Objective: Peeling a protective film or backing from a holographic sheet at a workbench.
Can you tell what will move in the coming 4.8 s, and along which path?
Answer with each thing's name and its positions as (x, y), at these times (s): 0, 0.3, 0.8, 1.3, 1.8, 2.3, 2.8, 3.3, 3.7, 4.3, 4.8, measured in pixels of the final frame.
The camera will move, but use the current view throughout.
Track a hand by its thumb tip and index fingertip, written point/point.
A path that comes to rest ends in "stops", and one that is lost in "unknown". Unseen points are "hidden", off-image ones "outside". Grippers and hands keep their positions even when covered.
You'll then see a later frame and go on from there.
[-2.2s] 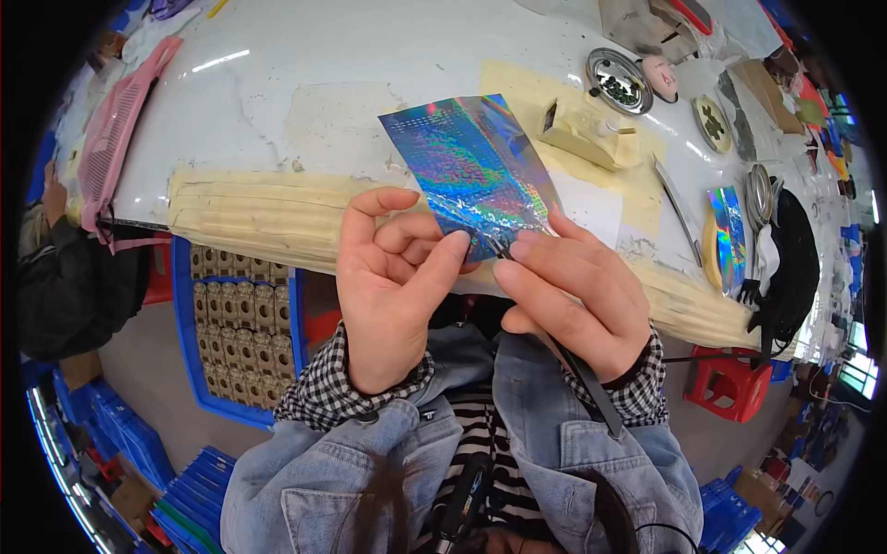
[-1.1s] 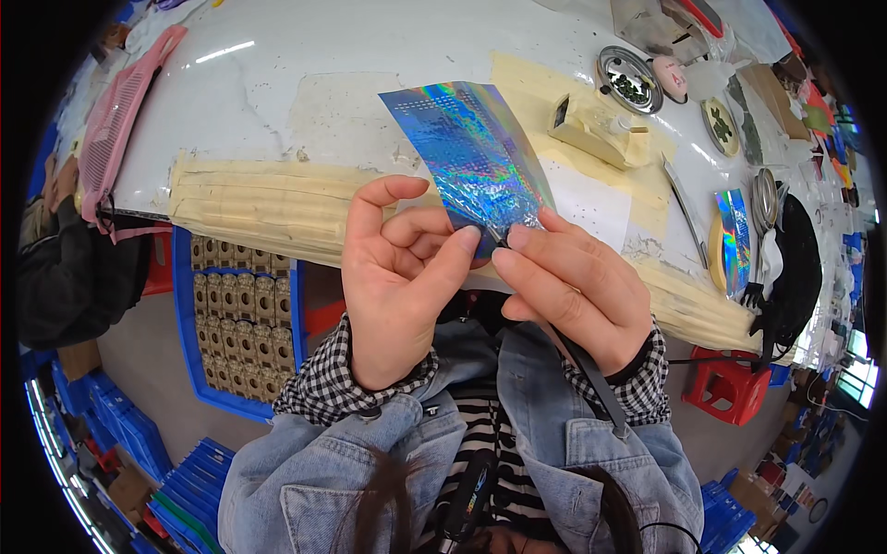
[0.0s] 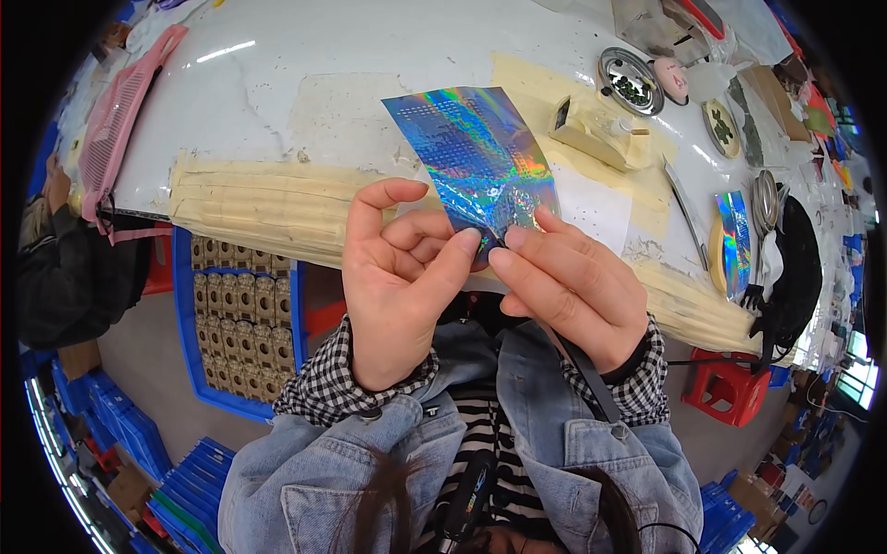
black tweezers: (557, 334) (570, 332) (618, 329) (616, 330) (567, 341) (562, 334) (563, 332) (563, 332) (565, 331) (575, 328) (617, 308)
right hand: (499, 303)/(500, 253) (504, 302)/(507, 252) (580, 294)/(585, 260) (579, 301)/(586, 265) (509, 306)/(512, 257) (502, 302)/(503, 249) (503, 300)/(504, 246) (502, 301)/(502, 247) (504, 298)/(502, 247) (507, 300)/(511, 249) (580, 272)/(585, 243)

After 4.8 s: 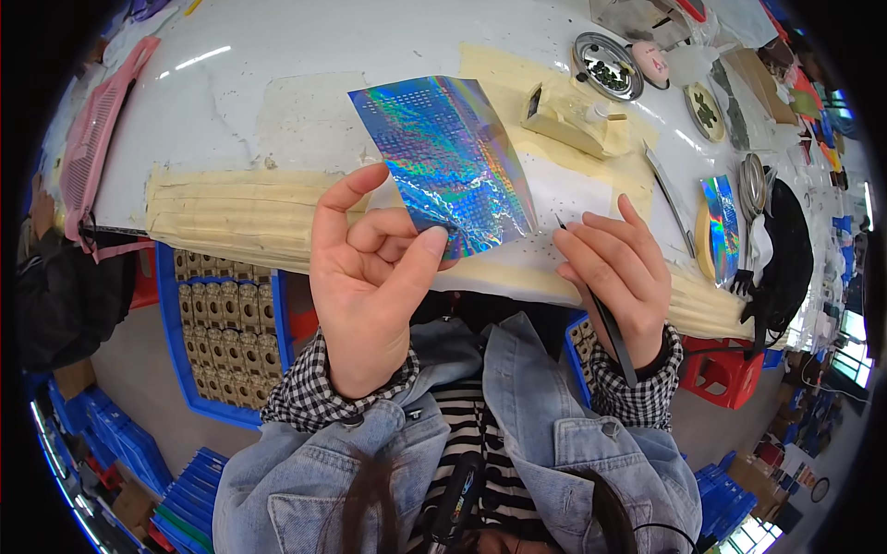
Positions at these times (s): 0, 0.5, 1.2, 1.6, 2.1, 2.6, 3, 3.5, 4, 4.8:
black tweezers: (600, 302) (618, 313) (547, 331) (548, 330) (548, 330) (547, 330) (596, 327) (585, 315) (591, 315) (609, 317)
right hand: (560, 265)/(563, 235) (562, 279)/(575, 241) (483, 299)/(480, 246) (483, 301)/(478, 247) unknown

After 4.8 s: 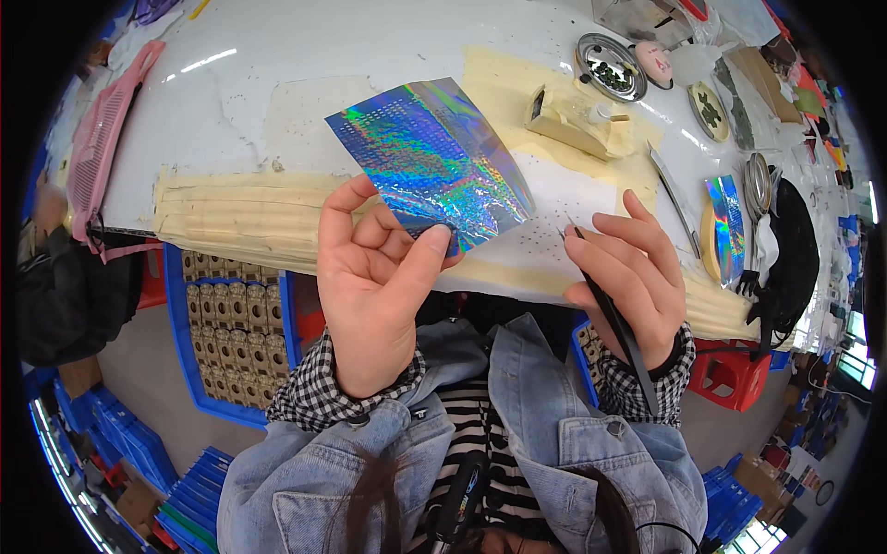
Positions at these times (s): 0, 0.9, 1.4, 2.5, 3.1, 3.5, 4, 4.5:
black tweezers: (614, 317) (544, 334) (538, 330) (549, 337) (584, 313) (597, 316) (582, 316) (638, 317)
right hand: (557, 291)/(568, 243) (485, 303)/(479, 255) (481, 301)/(472, 249) (486, 305)/(480, 256) (554, 280)/(552, 246) (562, 282)/(563, 245) (547, 285)/(549, 248) (570, 307)/(588, 241)

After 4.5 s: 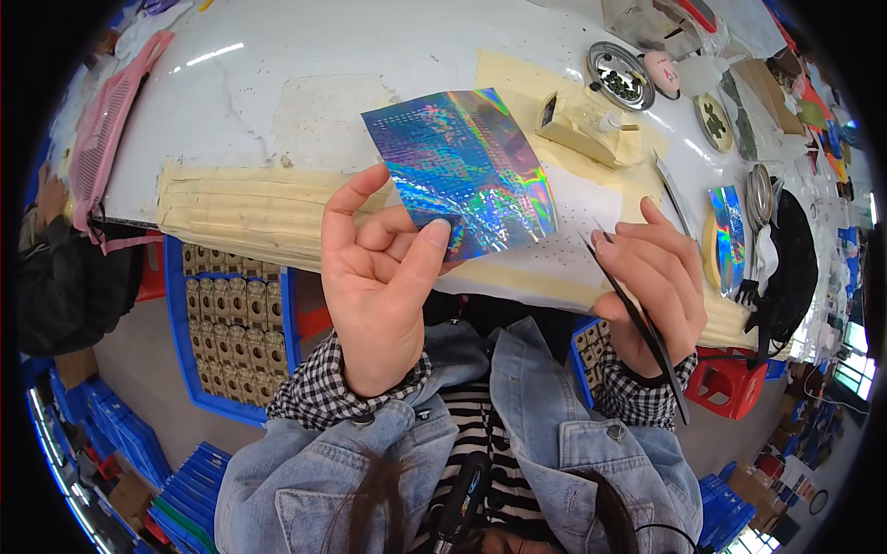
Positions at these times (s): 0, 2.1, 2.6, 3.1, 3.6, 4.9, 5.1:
black tweezers: (642, 323) (543, 336) (541, 335) (538, 338) (547, 332) (643, 324) (582, 352)
left hand: (438, 225)/(382, 168) (447, 235)/(396, 174) (446, 236)/(399, 175) (445, 235)/(400, 177) (446, 236)/(397, 178) (431, 227)/(378, 173) (440, 228)/(386, 173)
right hand: (576, 311)/(595, 248) (486, 302)/(475, 259) (486, 302)/(473, 256) (483, 305)/(472, 261) (486, 309)/(476, 260) (587, 293)/(607, 248) (520, 322)/(524, 273)

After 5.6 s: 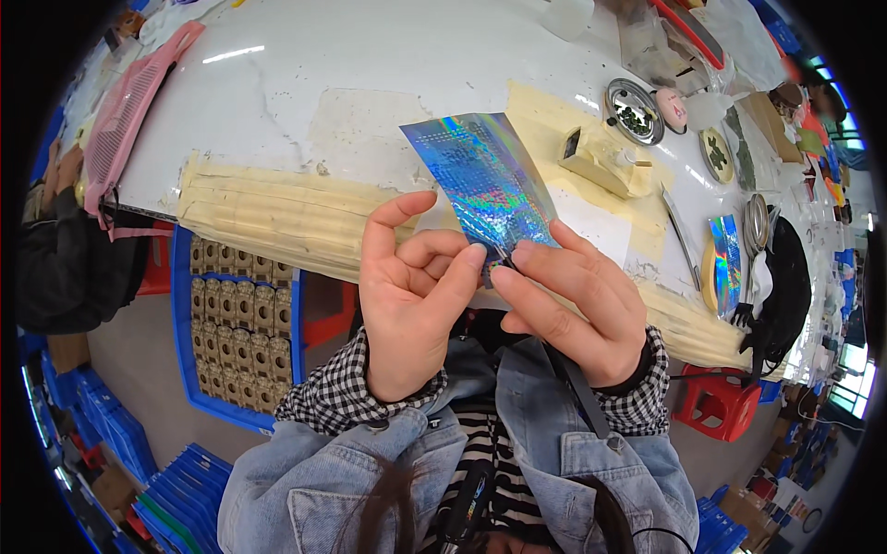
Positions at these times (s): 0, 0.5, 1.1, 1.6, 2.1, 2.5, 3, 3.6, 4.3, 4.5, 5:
black tweezers: (556, 349) (557, 348) (552, 349) (558, 346) (598, 341) (618, 339) (622, 338) (619, 339) (585, 344) (590, 322) (594, 312)
right hand: (503, 315)/(502, 272) (505, 319)/(500, 268) (506, 312)/(499, 270) (506, 317)/(501, 275) (539, 319)/(540, 266) (588, 305)/(589, 274) (593, 310)/(597, 274) (590, 307)/(596, 280) (520, 323)/(525, 274) (522, 314)/(524, 267) (524, 304)/(522, 256)

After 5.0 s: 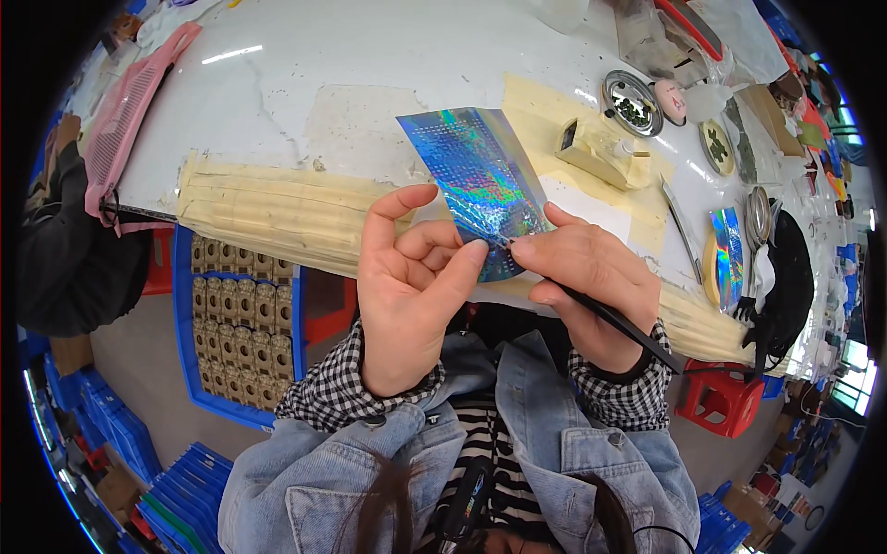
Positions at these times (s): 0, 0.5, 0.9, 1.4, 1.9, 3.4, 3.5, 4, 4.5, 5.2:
blue holographic sheet: (477, 183) (481, 184) (480, 182) (482, 184) (487, 192) (490, 191) (500, 193) (485, 181) stops
black tweezers: (593, 305) (591, 311) (558, 338) (568, 336) (649, 318) (667, 330) (630, 351) (559, 351) stops
right hand: (523, 297)/(519, 248) (518, 297)/(516, 252) (503, 303)/(503, 262) (507, 308)/(508, 262) (587, 296)/(607, 250) (612, 310)/(631, 262) (571, 339)/(587, 286) (507, 315)/(500, 271) stops

